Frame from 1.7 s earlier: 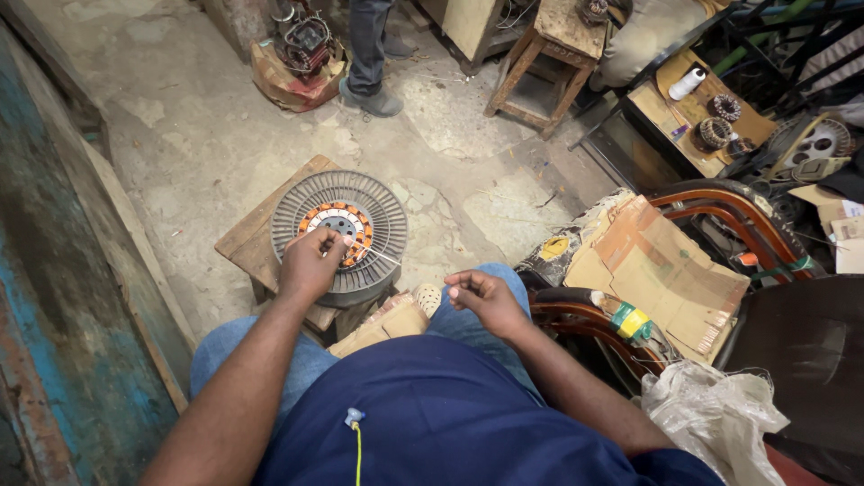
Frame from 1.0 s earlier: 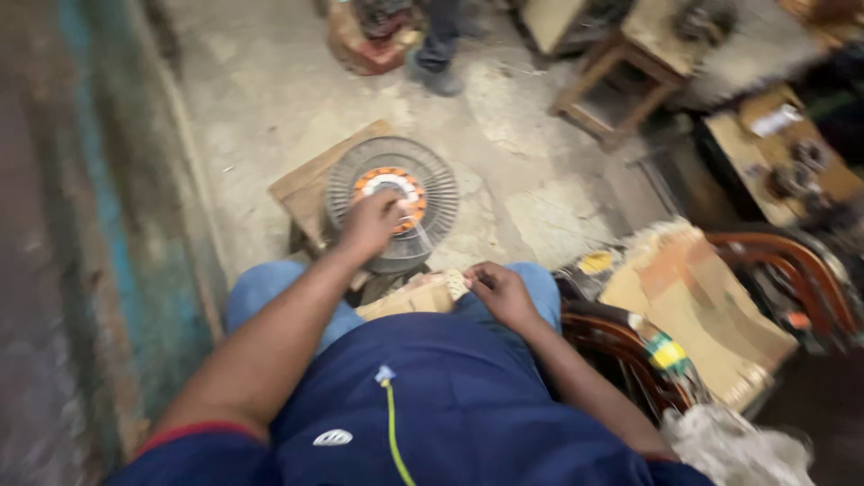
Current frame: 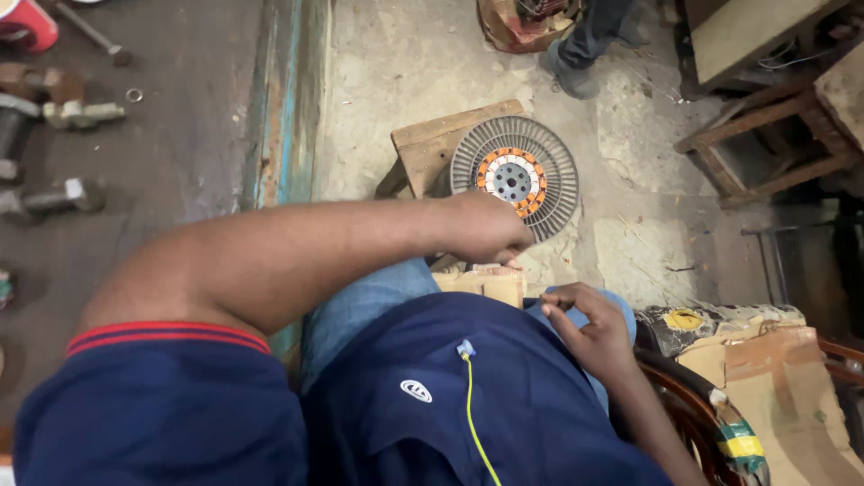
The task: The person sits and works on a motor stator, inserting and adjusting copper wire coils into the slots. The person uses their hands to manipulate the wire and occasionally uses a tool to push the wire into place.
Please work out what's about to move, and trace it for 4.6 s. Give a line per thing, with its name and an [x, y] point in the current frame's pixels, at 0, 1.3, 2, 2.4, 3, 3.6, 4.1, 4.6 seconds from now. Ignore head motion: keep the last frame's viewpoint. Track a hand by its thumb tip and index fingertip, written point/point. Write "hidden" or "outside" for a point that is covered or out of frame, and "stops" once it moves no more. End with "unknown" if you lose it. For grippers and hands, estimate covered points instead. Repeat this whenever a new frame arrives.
copper lead wire with white sleeve: [520, 262] [521, 261] [520, 262] [526, 249] [537, 227] [537, 211] [509, 214] [502, 217]
left hand: [510, 265]/[509, 255] [519, 258]/[512, 250] [515, 262]/[514, 252] [499, 223]/[490, 218] [530, 228]/[516, 222] [521, 227]/[520, 219] [490, 231]/[496, 217] [480, 233]/[479, 232]
right hand: [546, 308]/[549, 296] [588, 299]/[594, 288] [554, 302]/[547, 298] [596, 317]/[583, 316] [563, 239]/[563, 224] [583, 206]/[584, 198] [577, 194]/[579, 187] [559, 185]/[558, 174]

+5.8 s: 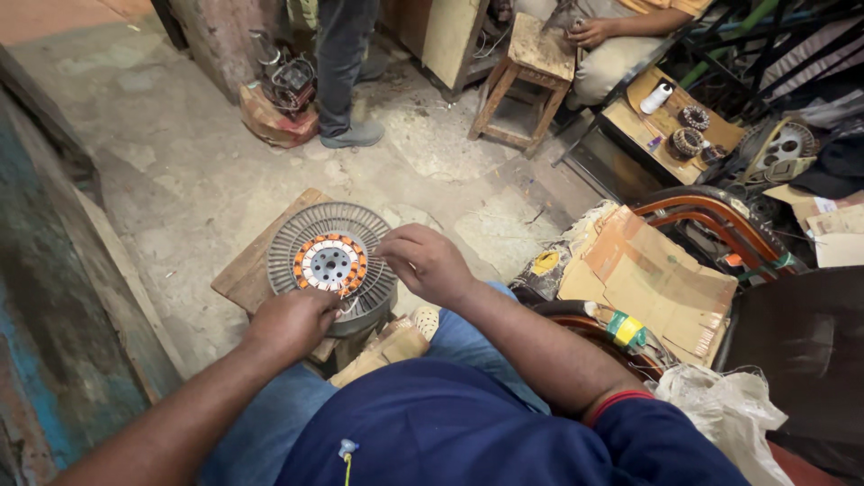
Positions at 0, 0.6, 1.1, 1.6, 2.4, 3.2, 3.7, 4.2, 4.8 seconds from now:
copper lead wire with white sleeve: [347, 306] [345, 308] [344, 305] [342, 308] [342, 311] [343, 311] [342, 308] [347, 315] [321, 334]
left hand: [336, 315]/[340, 305] [338, 317]/[338, 309] [340, 317]/[338, 311] [340, 318]/[338, 310] [341, 316]/[340, 311] [341, 318]/[340, 311] [334, 315]/[338, 309] [333, 309]/[334, 299] [306, 311]/[305, 302]
right hand: [387, 262]/[379, 253] [384, 270]/[378, 263] [383, 274]/[377, 267] [381, 277]/[376, 270] [381, 280]/[376, 272] [382, 281]/[376, 273] [382, 281]/[377, 273] [399, 303]/[393, 295] [399, 328]/[389, 322]

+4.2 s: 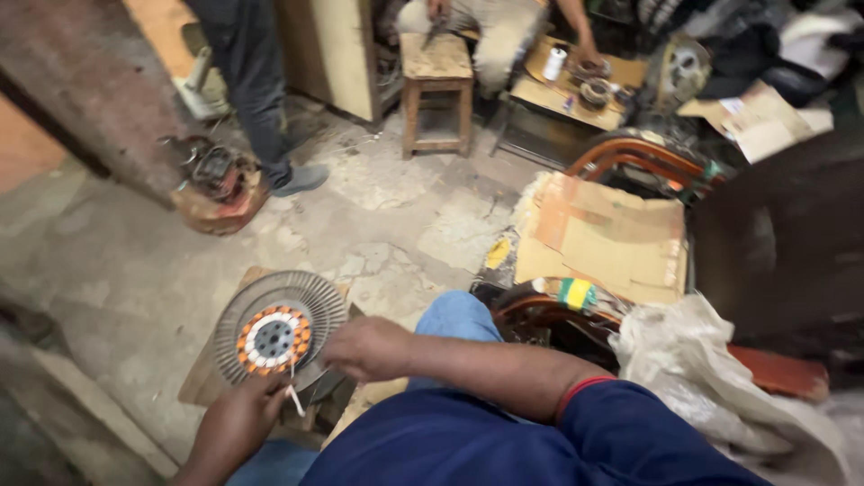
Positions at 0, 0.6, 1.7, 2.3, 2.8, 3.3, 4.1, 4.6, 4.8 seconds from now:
copper lead wire with white sleeve: [296, 400] [286, 422] [259, 392] [289, 405] [297, 399] [310, 406] [305, 409] [293, 409] [288, 412]
left hand: [285, 396]/[286, 385] [274, 402]/[271, 393] [267, 397]/[262, 389] [259, 415]/[252, 407] [276, 402]/[269, 402] [297, 399]/[291, 394] [277, 407]/[280, 406] [270, 421]/[270, 410] [263, 426]/[269, 411]
right hand: [337, 370]/[328, 365] [355, 389]/[345, 387] [353, 398]/[343, 395] [364, 381]/[358, 377] [365, 381]/[359, 375] [363, 384]/[355, 379] [364, 385]/[355, 380] [360, 386]/[351, 379] [360, 393]/[349, 390]

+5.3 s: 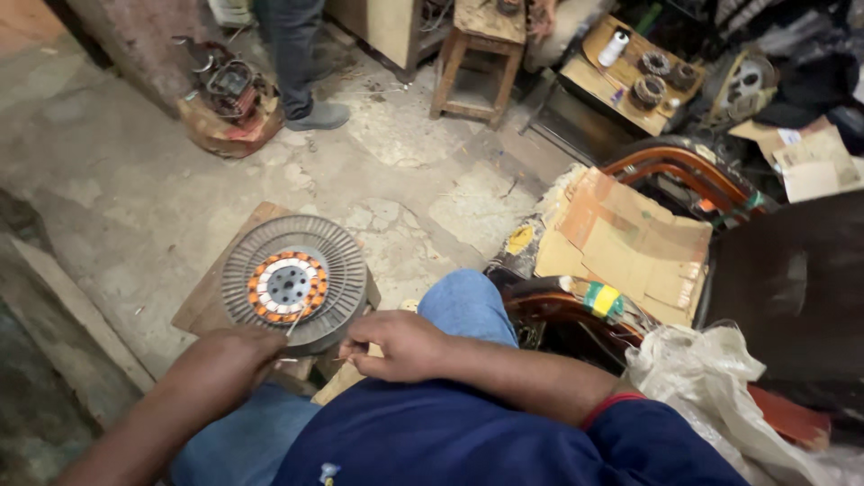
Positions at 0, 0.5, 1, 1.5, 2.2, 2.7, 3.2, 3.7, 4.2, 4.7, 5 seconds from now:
copper lead wire with white sleeve: [289, 358] [288, 364] [293, 308] [280, 296] [286, 294] [286, 293] [291, 286] [305, 276] [305, 286] [286, 287] [279, 290]
left hand: [275, 364]/[281, 348] [287, 364]/[288, 356] [290, 324]/[286, 319] [283, 312]/[277, 307] [292, 328]/[289, 288] [285, 323]/[285, 287] [301, 313]/[293, 282] [313, 302]/[305, 273] [307, 296]/[301, 274] [295, 294]/[297, 278] [282, 303]/[286, 284]
right hand: [356, 359]/[354, 352] [353, 363]/[343, 356] [315, 264]/[311, 256] [292, 270]/[283, 268] [290, 277]/[281, 274] [295, 281]/[288, 277] [297, 275]/[288, 270] [311, 280]/[299, 271] [320, 283]/[307, 275] [316, 294]/[294, 279] [320, 298]/[300, 280]

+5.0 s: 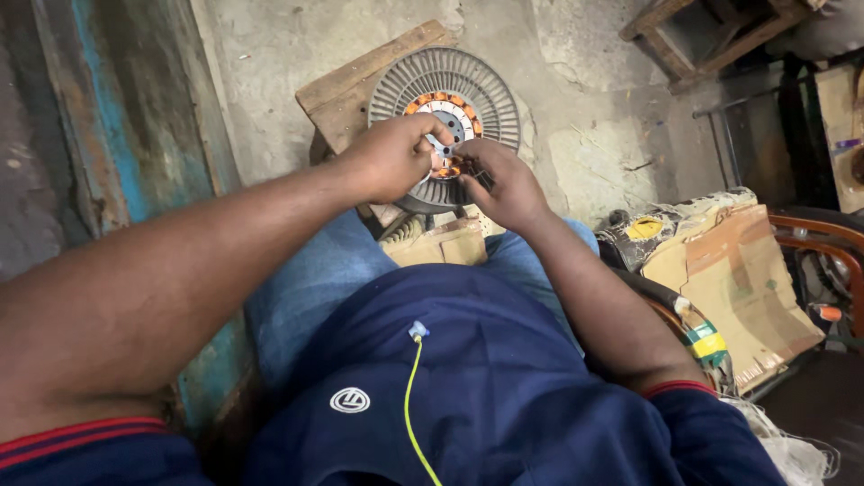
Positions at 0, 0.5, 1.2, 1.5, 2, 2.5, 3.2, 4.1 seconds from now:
copper lead wire with white sleeve: [436, 146] [439, 147] [423, 144] [434, 155] [441, 183] [441, 194] [443, 192] [443, 202]
left hand: [434, 161]/[447, 144] [436, 163]/[448, 147] [433, 164]/[450, 135] [433, 137]/[455, 104] [424, 124]/[450, 103] [427, 126]/[451, 108] [436, 126]/[448, 110] [426, 132]/[433, 117]
right hand: [464, 179]/[462, 149] [454, 188]/[459, 170] [467, 194]/[467, 182] [461, 216]/[465, 209] [470, 260]/[473, 254] [473, 284]/[473, 274] [478, 293]/[480, 287] [481, 305]/[482, 299]

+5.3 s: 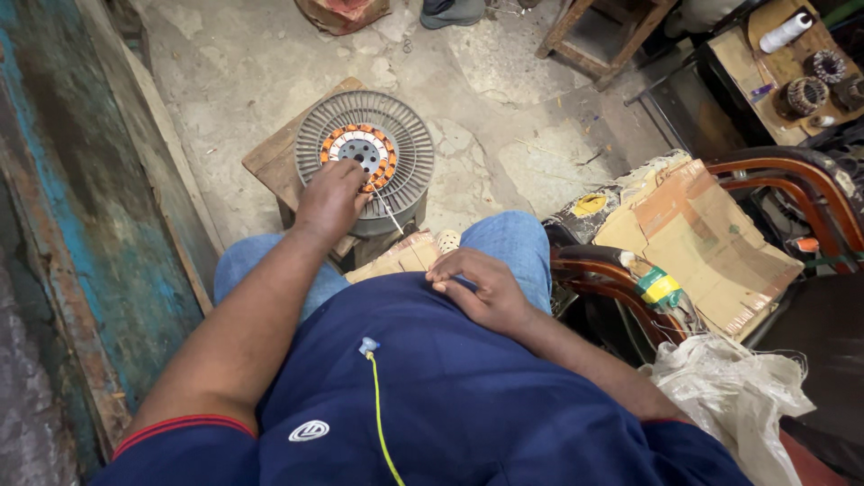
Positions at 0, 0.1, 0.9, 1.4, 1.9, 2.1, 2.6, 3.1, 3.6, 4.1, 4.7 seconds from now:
round motor stator with orange copper coils: [359, 158] [359, 158] [359, 158] [359, 158] [359, 158] [359, 158] [359, 158] [359, 158] [355, 161] [350, 160] [340, 157]
copper lead wire with white sleeve: [389, 213] [389, 213] [391, 212] [390, 215] [390, 213] [393, 216] [371, 236] [368, 215] stops
left hand: [368, 200]/[366, 179] [368, 199]/[366, 178] [376, 204]/[362, 181] [376, 204]/[366, 183] [379, 201]/[363, 183] [381, 203]/[376, 195] [354, 240]/[360, 234] [357, 253]/[368, 244] [356, 219]/[358, 218] [356, 208]/[356, 208] [360, 217]/[365, 220]
right hand: [439, 284]/[442, 280] [438, 284]/[441, 280] [450, 277]/[456, 273] [451, 285]/[454, 280] [450, 282]/[456, 275] [450, 282]/[454, 276] [446, 272]/[446, 265] [419, 266]/[418, 261] [429, 249]/[429, 218] [434, 237]/[432, 209] [397, 197]/[382, 184]

